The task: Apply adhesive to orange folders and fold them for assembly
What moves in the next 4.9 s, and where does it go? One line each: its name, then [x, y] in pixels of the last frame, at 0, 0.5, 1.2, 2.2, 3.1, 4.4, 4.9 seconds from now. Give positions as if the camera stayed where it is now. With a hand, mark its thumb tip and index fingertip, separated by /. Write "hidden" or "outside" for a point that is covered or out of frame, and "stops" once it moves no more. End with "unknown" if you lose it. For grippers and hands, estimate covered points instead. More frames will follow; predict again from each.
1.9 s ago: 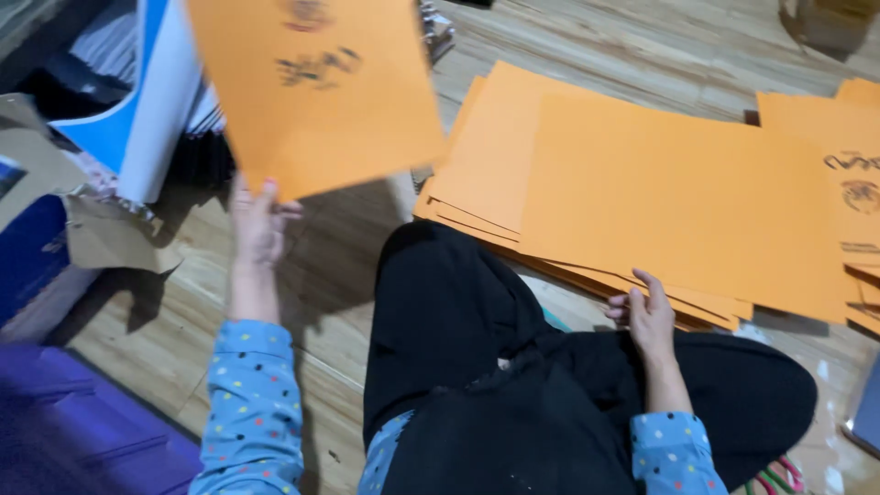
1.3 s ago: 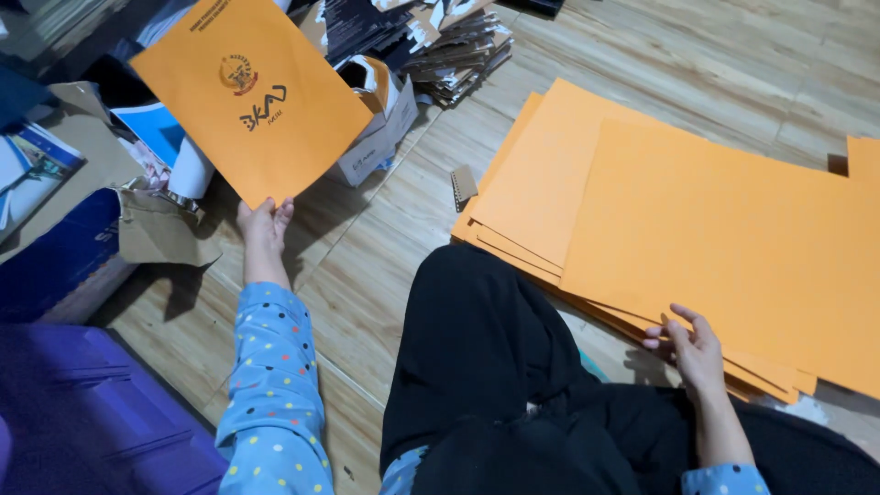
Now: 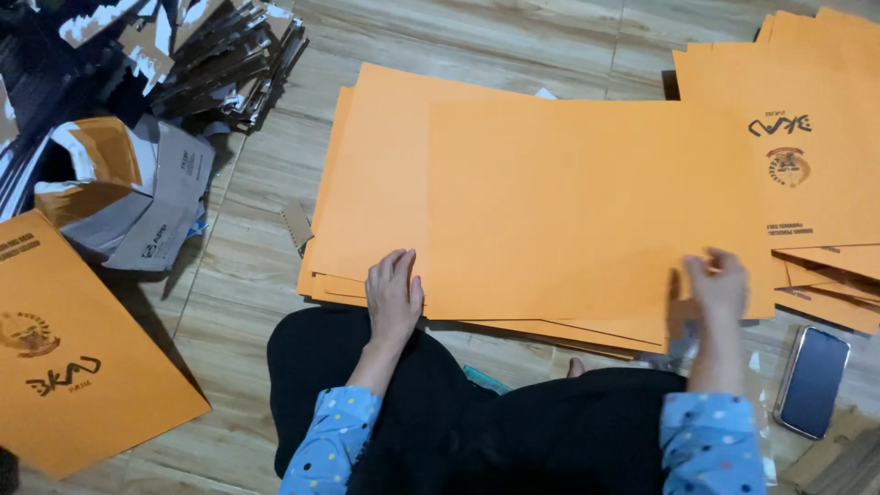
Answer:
large orange folder sheets: [598, 209] [594, 210] [597, 209] [618, 150] [601, 215] [539, 199] [542, 213]
left hand: [416, 280]/[413, 254] [426, 278]/[413, 264] [432, 258]/[417, 235] [393, 204]/[380, 187] [428, 246]/[422, 230] [429, 245]/[419, 231] [386, 236]/[363, 204]
right hand: [690, 260]/[709, 258] [757, 278]/[772, 288] [775, 237]/[782, 226] [773, 284]/[799, 274] [796, 251]/[801, 252] [521, 261]/[528, 258] [714, 284]/[720, 271]

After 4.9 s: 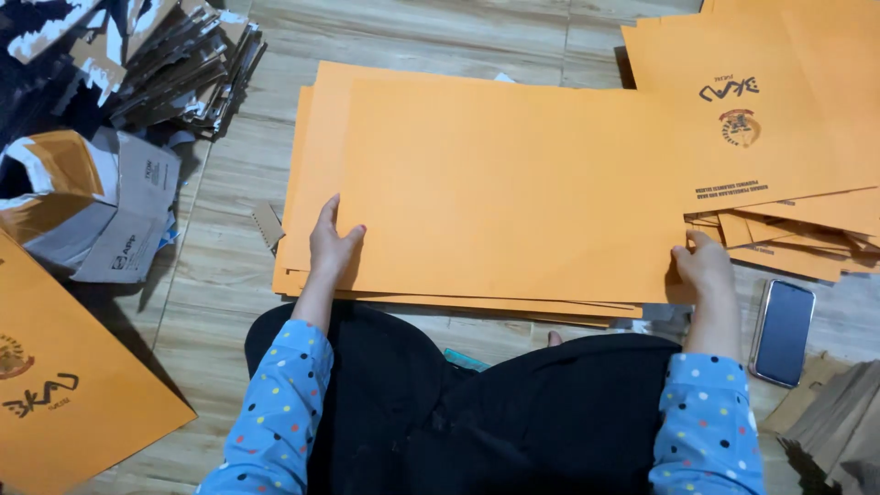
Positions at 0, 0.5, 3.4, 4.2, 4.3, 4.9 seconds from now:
large orange folder sheets: [513, 193] [514, 191] [493, 213] [498, 201] [505, 202] [557, 65]
left hand: [361, 227]/[335, 197] [360, 227]/[336, 197] [342, 249]/[336, 231] [351, 219]/[340, 210] [354, 218]/[343, 204] [290, 169]/[256, 138]
right hand: [681, 244]/[687, 232] [685, 240]/[691, 228] outside [654, 247]/[672, 242] [658, 247]/[673, 242] [766, 204]/[796, 199]

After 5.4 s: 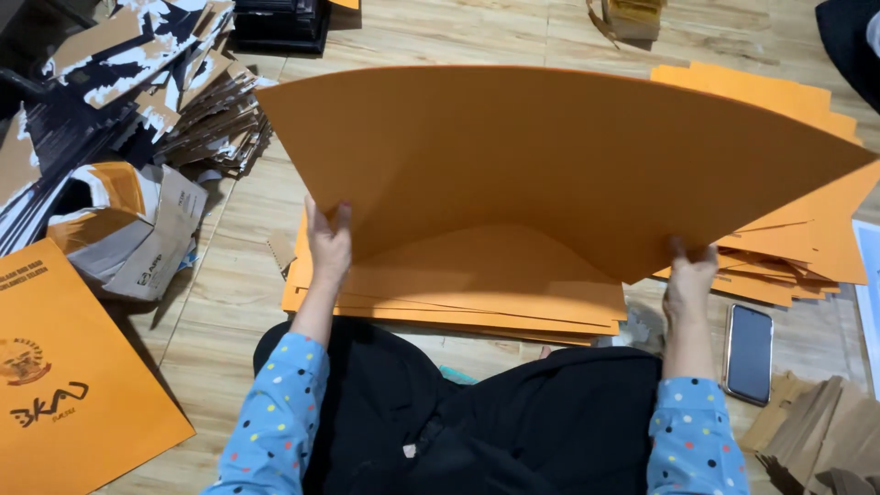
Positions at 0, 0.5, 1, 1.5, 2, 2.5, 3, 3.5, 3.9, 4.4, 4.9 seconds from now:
large orange folder sheets: [523, 158] [526, 159] [484, 230] [513, 223] [523, 214] [513, 213] [510, 220] stops
small perforated cardboard strip: [280, 250] [280, 250] [280, 250] [280, 250] [280, 250] [280, 250] [280, 250] [280, 246] [372, 258] [375, 266] [372, 275]
left hand: [342, 203]/[323, 180] [352, 213]/[325, 185] [357, 256]/[338, 227] [369, 248]/[351, 222] [366, 242]/[362, 234] [367, 243]/[363, 238] [350, 233]/[352, 229] [282, 260]/[276, 263] [365, 275]/[359, 270] [379, 306]/[373, 239] [366, 307]/[370, 253]
right hand: [674, 235]/[689, 225] [666, 250]/[698, 238] [630, 278]/[644, 260] [659, 261]/[666, 252] [670, 251]/[678, 241] [657, 251]/[685, 239] [497, 275]/[500, 250] stops

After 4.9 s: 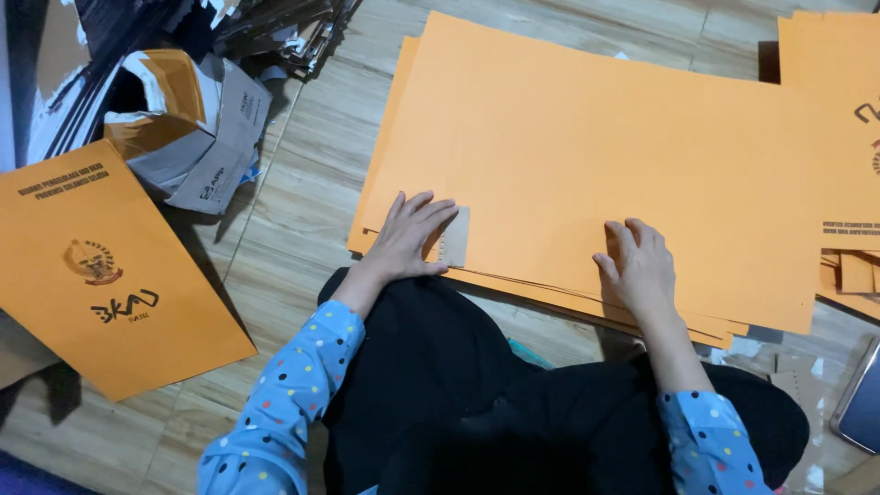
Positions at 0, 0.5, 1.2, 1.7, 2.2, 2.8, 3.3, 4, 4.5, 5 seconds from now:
left hand: [443, 272]/[455, 211] [417, 252]/[417, 250] [427, 252]/[426, 259] [424, 250]/[424, 264] [427, 243]/[429, 254] [431, 251]/[430, 248] stops
right hand: [599, 256]/[612, 227] [464, 260]/[466, 231] [449, 275]/[465, 207] stops

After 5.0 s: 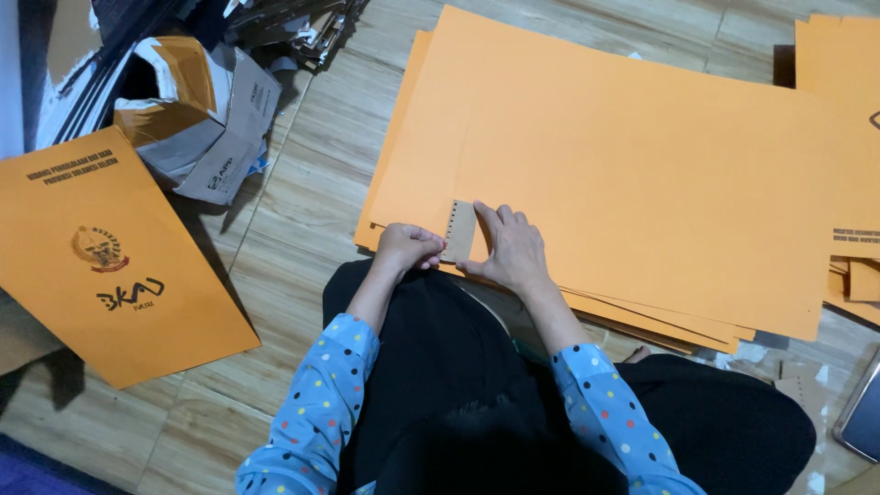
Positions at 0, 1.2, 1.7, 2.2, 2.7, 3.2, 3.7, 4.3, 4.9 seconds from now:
large orange folder sheets: [641, 191] [641, 191] [641, 191] [641, 191] [641, 191] [641, 191] [674, 197] [580, 159] [574, 153]
small perforated cardboard strip: [458, 231] [459, 232] [460, 232] [462, 234] [472, 236] [483, 243] [478, 244] [466, 236] [464, 237]
left hand: [441, 247]/[441, 244] [439, 248]/[440, 246] [441, 247]/[441, 243] [441, 247]/[441, 245] [455, 250]/[470, 218] [454, 248]/[465, 230] [455, 254]/[469, 223] [456, 255]/[470, 219] [453, 255]/[477, 220]
right hand: [463, 266]/[478, 204] [471, 253]/[478, 207] [471, 257]/[480, 206] [471, 258]/[480, 207] [470, 260]/[477, 209] [725, 266]/[770, 266] [842, 287]/[855, 292] [483, 267]/[483, 261] [475, 268]/[478, 265]

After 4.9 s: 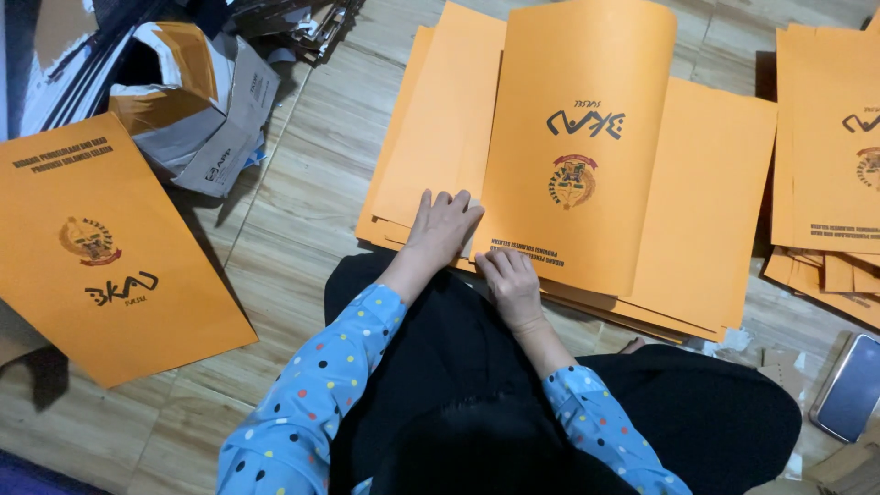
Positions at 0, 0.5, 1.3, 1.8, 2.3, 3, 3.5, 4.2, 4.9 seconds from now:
large orange folder sheets: [573, 148] [576, 148] [574, 149] [577, 150] [576, 152] [574, 153] [599, 149] [671, 184] [655, 189]
small perforated cardboard strip: [470, 228] [471, 228] [476, 212] [476, 212] [476, 212] hidden hidden hidden [496, 241]
left hand: [452, 248]/[476, 214] [453, 249]/[478, 213] [468, 259]/[477, 215] [469, 259]/[479, 213] [475, 246]/[480, 215] [473, 247]/[478, 215] [472, 247]/[477, 209] [471, 264]/[476, 211] [464, 268]/[478, 212]
right hand: [476, 261]/[478, 258] [476, 259]/[484, 260] [532, 229]/[545, 205] [562, 228]/[636, 173] [560, 228]/[631, 174] [560, 229]/[630, 175] [636, 212]/[693, 186] outside [783, 255]/[804, 261]

